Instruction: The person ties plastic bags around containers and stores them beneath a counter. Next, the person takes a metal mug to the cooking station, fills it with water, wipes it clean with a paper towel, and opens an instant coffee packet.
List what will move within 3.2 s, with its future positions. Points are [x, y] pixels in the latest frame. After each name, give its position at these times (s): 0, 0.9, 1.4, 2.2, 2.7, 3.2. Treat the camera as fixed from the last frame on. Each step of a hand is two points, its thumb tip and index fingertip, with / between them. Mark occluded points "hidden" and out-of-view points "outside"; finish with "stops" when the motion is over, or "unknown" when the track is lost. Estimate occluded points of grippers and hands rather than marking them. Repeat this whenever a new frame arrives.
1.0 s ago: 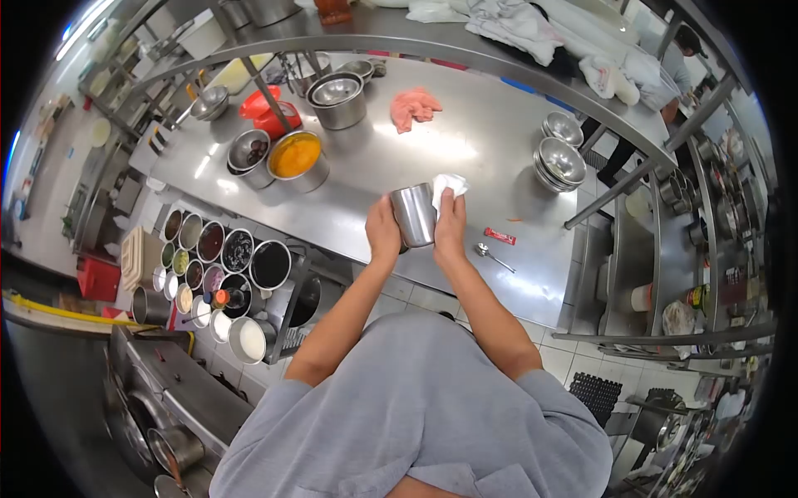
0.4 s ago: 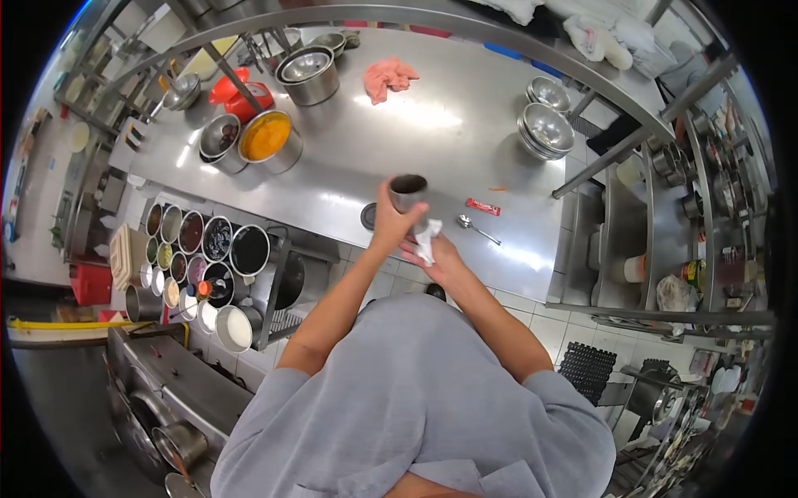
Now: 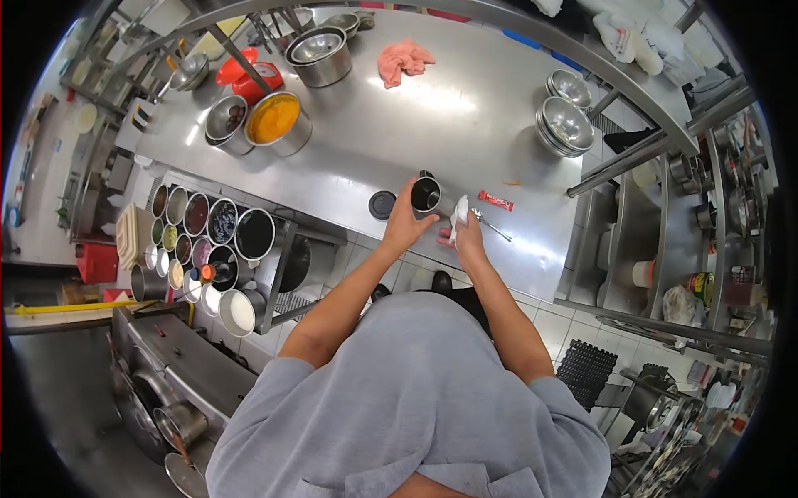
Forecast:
white paper towel: [459, 215] [438, 209] [379, 197] [510, 208] outside hidden
round black mug lid: [383, 204] [383, 206] [369, 213] [351, 110] outside hidden
left hand: [438, 217]/[415, 178] [368, 192]/[386, 182] [354, 199]/[359, 188] [346, 109]/[351, 89] outside [337, 134]/[328, 115]
right hand: [456, 221]/[460, 208] [445, 228]/[441, 204] [386, 201]/[374, 194] [517, 217]/[511, 204] outside outside

